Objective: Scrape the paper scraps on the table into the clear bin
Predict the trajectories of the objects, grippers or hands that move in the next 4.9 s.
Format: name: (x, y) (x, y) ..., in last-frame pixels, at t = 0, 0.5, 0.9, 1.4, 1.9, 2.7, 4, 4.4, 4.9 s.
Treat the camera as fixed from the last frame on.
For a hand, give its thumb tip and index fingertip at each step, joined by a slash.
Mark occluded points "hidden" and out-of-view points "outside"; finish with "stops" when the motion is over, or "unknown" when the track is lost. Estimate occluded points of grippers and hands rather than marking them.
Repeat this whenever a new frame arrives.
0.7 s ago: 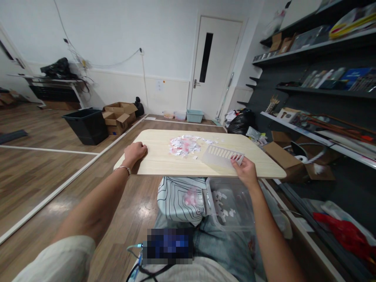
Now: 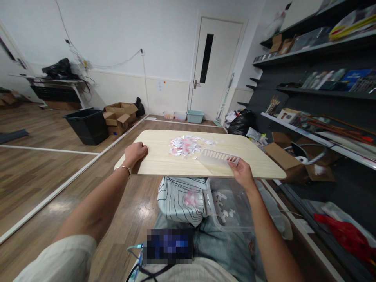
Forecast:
white slotted plastic scraper: (217, 161) (215, 160) (223, 159) (226, 156) (222, 155) (221, 154) (215, 154) (226, 151) (221, 153)
clear plastic bin: (232, 204) (232, 204) (232, 204) (232, 204) (244, 207) (243, 208) (239, 204) (238, 202) (236, 201)
left hand: (144, 146)/(142, 149) (145, 146)/(142, 149) (145, 146)/(142, 149) (145, 147)/(142, 150) (214, 212)/(214, 190) (227, 241)/(218, 227) (225, 227)/(217, 218) (226, 224)/(215, 213) (222, 223)/(215, 211)
right hand: (228, 161)/(227, 161) (225, 162)/(223, 161) (234, 162)/(232, 163) (234, 159)/(234, 161) (229, 157)/(229, 159) (228, 156)/(228, 157) (222, 154)/(222, 155) (233, 152)/(234, 151) (228, 152)/(231, 152)

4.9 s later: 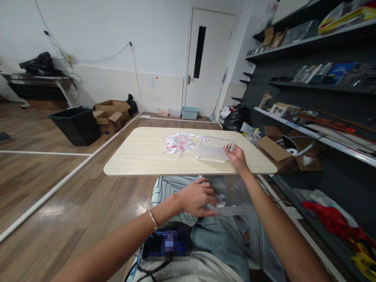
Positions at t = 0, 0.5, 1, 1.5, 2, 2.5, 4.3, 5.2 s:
white slotted plastic scraper: (214, 149) (213, 144) (217, 145) (214, 148) (222, 148) (225, 147) (219, 148) (223, 155)
left hand: (216, 217)/(210, 206) (214, 211)/(205, 201) (213, 208)/(209, 197) (148, 141)/(147, 147) (133, 149)/(129, 152) (154, 178)/(143, 188) (120, 142)/(113, 148) (131, 147)/(119, 148)
right hand: (222, 148)/(225, 147) (219, 143)/(223, 143) (222, 145)/(226, 146) (222, 146)/(226, 148) (228, 147)/(231, 147) (231, 148)/(234, 147) (227, 147)/(228, 146) (230, 154)/(233, 153)

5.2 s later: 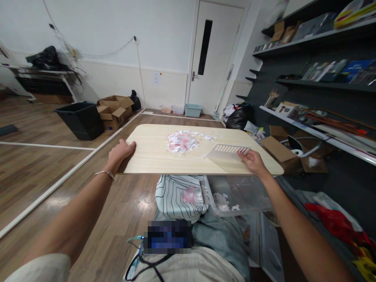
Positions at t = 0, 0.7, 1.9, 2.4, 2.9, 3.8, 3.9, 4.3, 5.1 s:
white slotted plastic scraper: (227, 154) (228, 155) (223, 165) (234, 149) (230, 150) (223, 150) (214, 150) (212, 152) (222, 140)
small white paper scrap: (204, 157) (211, 160) hidden hidden hidden hidden hidden hidden hidden
right hand: (234, 153)/(237, 152) (235, 158)/(234, 155) (232, 167)/(231, 165) (241, 153)/(240, 151) unknown

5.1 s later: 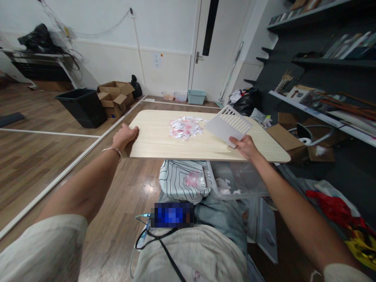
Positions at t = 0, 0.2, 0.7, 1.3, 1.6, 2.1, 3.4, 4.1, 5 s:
white slotted plastic scraper: (228, 125) (225, 131) (221, 132) (222, 131) (222, 133) (221, 133) (219, 135) stops
right hand: (227, 138)/(228, 135) (231, 133)/(229, 135) (231, 133)/(229, 139) (228, 136)/(225, 135) (227, 138)/(225, 137) (229, 138)/(227, 136) (225, 140)/(223, 139) stops

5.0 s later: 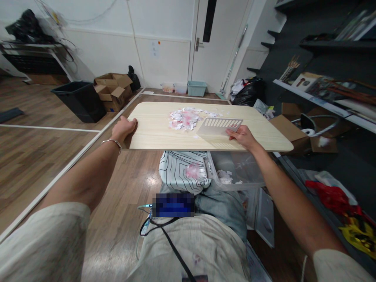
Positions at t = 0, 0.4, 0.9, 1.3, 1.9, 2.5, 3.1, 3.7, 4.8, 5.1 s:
white slotted plastic scraper: (219, 128) (219, 127) (219, 127) (219, 127) (220, 127) (219, 127) (219, 127) (218, 131) (225, 131) (225, 133)
small white paper scrap: (196, 136) (196, 136) (196, 136) (196, 136) (196, 136) (196, 136) (196, 136) (195, 137) (199, 148) (199, 148)
right hand: (224, 131)/(225, 133) (224, 131)/(226, 133) (224, 131)/(226, 133) (224, 131)/(226, 133) (223, 131)/(226, 131) (223, 131)/(226, 131) (224, 131)/(226, 131) (223, 134)/(224, 135) (230, 133)/(231, 132) (231, 134)/(232, 132)

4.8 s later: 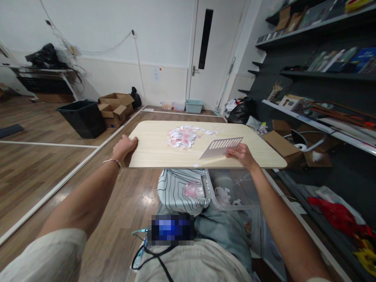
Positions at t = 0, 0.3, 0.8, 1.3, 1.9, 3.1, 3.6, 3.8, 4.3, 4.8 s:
white slotted plastic scraper: (221, 149) (221, 151) (222, 152) (220, 152) (237, 149) (231, 153) (230, 150) (230, 151) (230, 150) (219, 148)
small white paper scrap: (196, 165) (196, 165) (196, 165) (197, 165) (211, 162) hidden hidden hidden hidden hidden
right hand: (225, 151)/(226, 149) (227, 152)/(228, 150) (227, 153)/(229, 152) (224, 154)/(225, 153) (240, 151)/(242, 150) (235, 155)/(235, 153) (234, 153)/(235, 151) (235, 153)/(235, 150) (232, 152)/(233, 151) (223, 151)/(224, 153)

